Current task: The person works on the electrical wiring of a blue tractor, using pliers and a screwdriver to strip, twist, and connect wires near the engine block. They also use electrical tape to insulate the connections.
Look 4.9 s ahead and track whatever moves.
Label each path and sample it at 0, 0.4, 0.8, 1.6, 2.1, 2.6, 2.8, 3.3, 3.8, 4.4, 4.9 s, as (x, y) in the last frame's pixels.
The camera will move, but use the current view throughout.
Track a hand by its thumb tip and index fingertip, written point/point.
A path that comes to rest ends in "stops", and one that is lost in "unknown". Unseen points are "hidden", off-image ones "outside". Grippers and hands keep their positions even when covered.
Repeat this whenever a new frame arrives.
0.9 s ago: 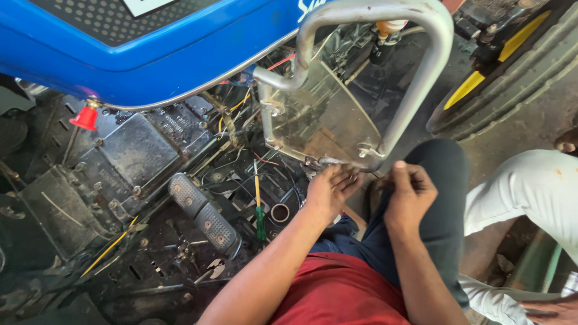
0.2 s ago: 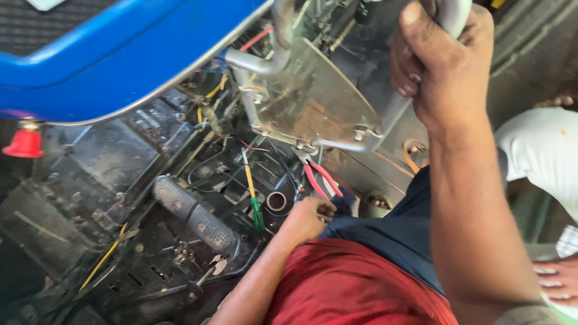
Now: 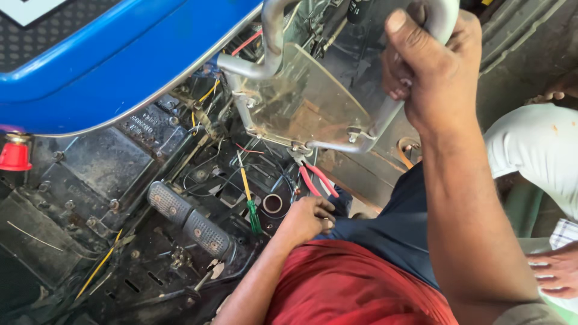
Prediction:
left hand: (327, 223)/(332, 210) (333, 231)/(336, 218) (312, 256)/(315, 246) (238, 261)/(237, 248) (235, 246)/(231, 239) (238, 249)/(233, 244) (245, 253)/(239, 248) (243, 246)/(239, 246) (223, 241)/(241, 246) (83, 251)/(93, 243) (87, 237)/(100, 240)
right hand: (396, 17)/(412, 51) (379, 33)/(388, 44) (293, 59)/(299, 46) (313, 56)/(330, 66) (302, 52)/(320, 74) (300, 49)/(326, 78) (301, 52)/(329, 77) (302, 51)/(322, 76) (303, 46)/(326, 72) (296, 32)/(318, 48) (376, 35)/(379, 65)

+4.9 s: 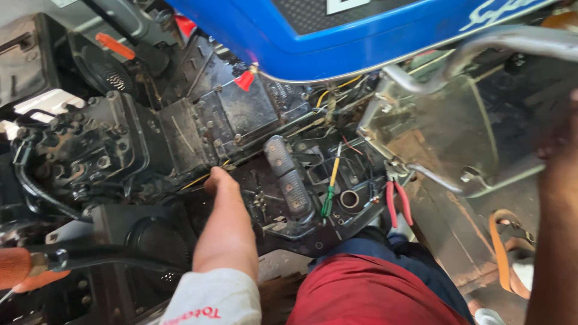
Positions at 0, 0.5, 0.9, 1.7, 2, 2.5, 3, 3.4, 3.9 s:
left hand: (214, 168)/(219, 174) (211, 159)/(210, 161) (213, 159)/(210, 163) (229, 151)/(233, 155) (230, 159)/(230, 157) (214, 144)/(224, 140) (209, 151)/(223, 142) (214, 152)/(225, 145) (216, 149)/(221, 142)

